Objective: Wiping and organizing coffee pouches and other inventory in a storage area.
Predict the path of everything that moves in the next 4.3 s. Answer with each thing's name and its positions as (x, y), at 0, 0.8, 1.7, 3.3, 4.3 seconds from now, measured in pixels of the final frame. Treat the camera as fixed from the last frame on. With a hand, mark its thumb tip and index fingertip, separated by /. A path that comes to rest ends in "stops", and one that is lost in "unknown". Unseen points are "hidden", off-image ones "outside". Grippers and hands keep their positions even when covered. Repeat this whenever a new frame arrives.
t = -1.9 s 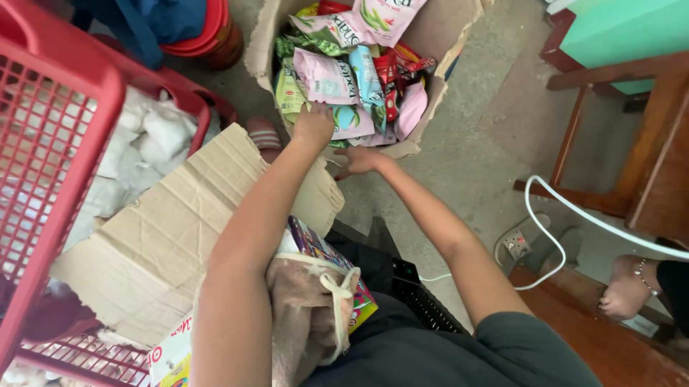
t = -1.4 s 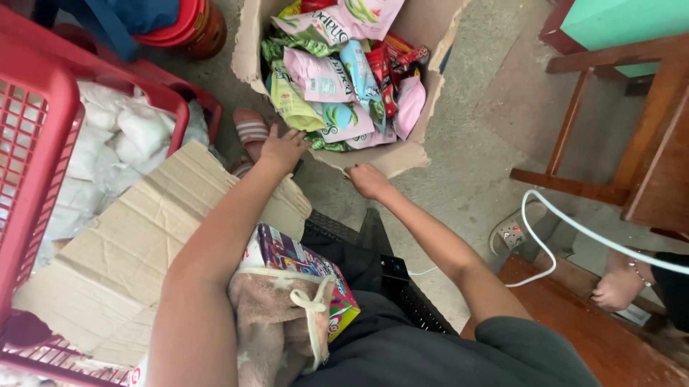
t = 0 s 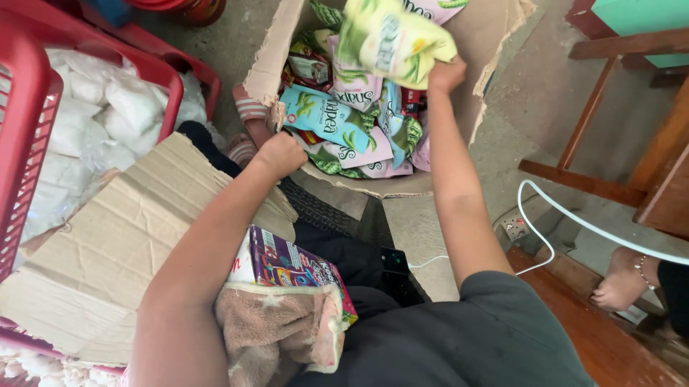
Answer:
open brown cardboard box: (382, 95) (382, 106) (369, 113) (373, 110) (387, 124)
yellow Snapea snack bag: (393, 43) (391, 63) stops
blue Snapea snack bag: (326, 118) (320, 115) (303, 54) (387, 77) (304, 74)
pink Snapea snack bag: (355, 80) (355, 80) (355, 80) (322, 78) (315, 100)
pink Snapea snack bag: (364, 148) (364, 148) (357, 63) (382, 49) (363, 80)
left hand: (294, 160)/(290, 163) (298, 163)/(292, 165) (293, 164)/(289, 167) (292, 159)/(286, 164) (285, 128)/(282, 131)
right hand: (440, 54)/(445, 45) (336, 162)/(314, 145) (373, 8)/(404, 4) (306, 63)/(304, 66) (349, 162)/(338, 166)

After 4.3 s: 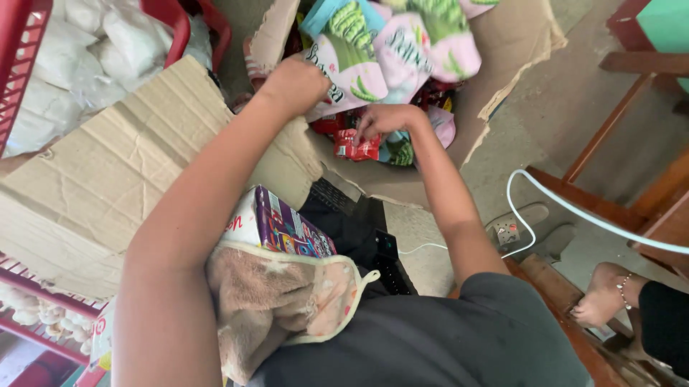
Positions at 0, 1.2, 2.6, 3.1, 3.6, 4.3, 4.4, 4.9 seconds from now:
red coffee pouch: (357, 145) outside outside outside outside outside outside outside
brown star-patterned cloth: (280, 301) (247, 263) (222, 269) (241, 257) (210, 263) (200, 260) (219, 264) (249, 261)
pink Snapea snack bag: (347, 70) (311, 266) (311, 266) (311, 266) (311, 266) hidden hidden hidden
left hand: (313, 92)/(309, 95) outside outside outside outside outside outside outside
right hand: (369, 140)/(357, 142) (217, 372)/(140, 376) outside outside outside outside outside outside

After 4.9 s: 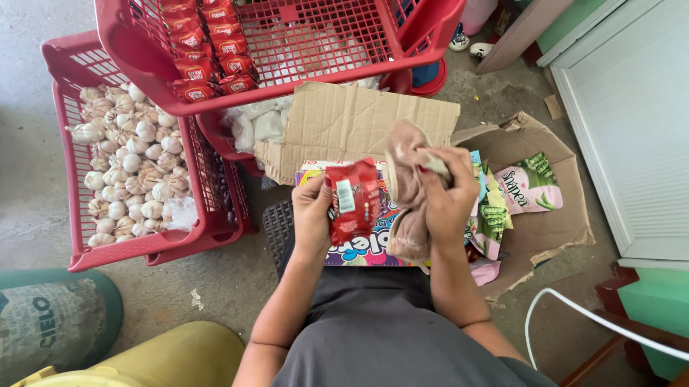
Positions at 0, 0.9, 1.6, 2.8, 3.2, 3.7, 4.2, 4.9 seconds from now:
red coffee pouch: (353, 200) (365, 187) (357, 160) (354, 155) (367, 173) (347, 179) (348, 179) (329, 167)
brown star-patterned cloth: (409, 188) (389, 243) (376, 180) (388, 210) (385, 239) (399, 189) (373, 165) (386, 217)
left hand: (336, 180)/(350, 177) (330, 184)/(336, 147) (335, 178)/(339, 150) (316, 173)/(332, 148) (322, 180)/(348, 151) (312, 147)/(339, 161) (333, 159)/(348, 174) (296, 146)/(321, 148)
right hand: (418, 170)/(420, 154) (391, 210)/(407, 181) (355, 235)/(354, 192) (436, 175)/(425, 145) (382, 190)/(394, 157) (393, 214)/(396, 190) (362, 214)/(361, 177) (403, 209)/(424, 176)

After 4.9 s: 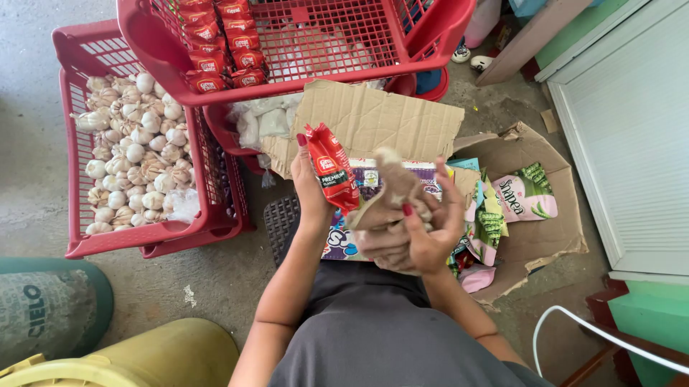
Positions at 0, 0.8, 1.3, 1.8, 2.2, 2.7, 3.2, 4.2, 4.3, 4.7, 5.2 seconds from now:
red coffee pouch: (332, 168) (356, 167) (357, 193) (361, 173) (381, 166) (389, 173) (437, 143) (263, 275) (272, 212) (249, 211) (244, 250)
brown star-patterned cloth: (392, 215) (376, 237) stops
left hand: (300, 146)/(324, 148) (318, 159)/(320, 139) (339, 160)/(340, 156) (320, 137)/(322, 144) (373, 189)/(366, 134) (356, 197)/(377, 176) (399, 181)/(419, 124) (385, 92)/(388, 83) (384, 90)/(387, 81) (379, 89)/(381, 81) (375, 87)/(381, 77)
right hand: (405, 209)/(427, 177) (378, 201)/(388, 186) (390, 205)/(393, 196) (382, 208)/(408, 162) (376, 195)/(401, 144) (393, 197)/(406, 154) (452, 161)/(483, 115) (302, 277)/(304, 254) (303, 238)/(310, 210) (287, 233)/(277, 201) (272, 255)/(263, 204)

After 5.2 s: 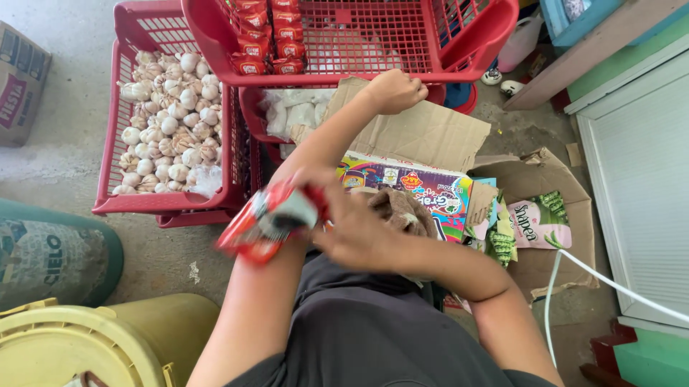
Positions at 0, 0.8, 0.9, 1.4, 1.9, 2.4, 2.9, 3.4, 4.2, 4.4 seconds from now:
red coffee pouch: (274, 219) (291, 212) (342, 148) (440, 133) (429, 165) (408, 184) (373, 55) outside outside outside
left hand: (410, 95)/(418, 86) (410, 92)/(417, 83) (412, 89)/(417, 79) (399, 96)/(425, 105) (385, 147)/(381, 156) (369, 156)/(365, 162) (387, 40)/(349, 33) (308, 45)/(317, 11) (307, 55)/(341, 33) (313, 51)/(341, 38)
right hand: (297, 230)/(299, 178) (322, 218)/(320, 191) (362, 171)/(372, 139) (471, 136)/(478, 121) (467, 157)/(450, 150) (452, 163)/(444, 174) (369, 68)/(367, 28) (354, 16)/outside (339, 47)/(341, 25) (340, 46)/(341, 19)

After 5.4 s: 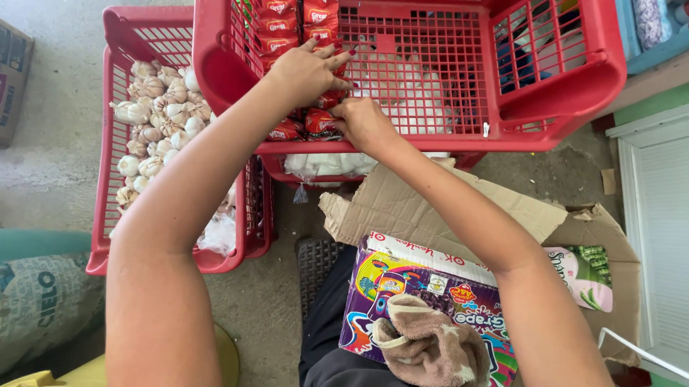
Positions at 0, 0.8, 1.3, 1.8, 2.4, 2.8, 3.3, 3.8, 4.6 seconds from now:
left hand: (330, 90)/(350, 88) (306, 69)/(329, 49) (236, 35)/outside (240, 58)/(237, 11) (236, 81)/(253, 36) (237, 83)/(259, 42) (238, 84)/(262, 47) (240, 84)/(268, 45) (241, 78)/(269, 48)
right hand: (333, 127)/(329, 115) (395, 52)/(377, 53) (373, 62)/(366, 62) (374, 73)/(365, 77) (366, 82)/(351, 91) (356, 80)/(339, 87) (376, 35)/(372, 38) (362, 12)/(329, 20) (312, 23)/outside

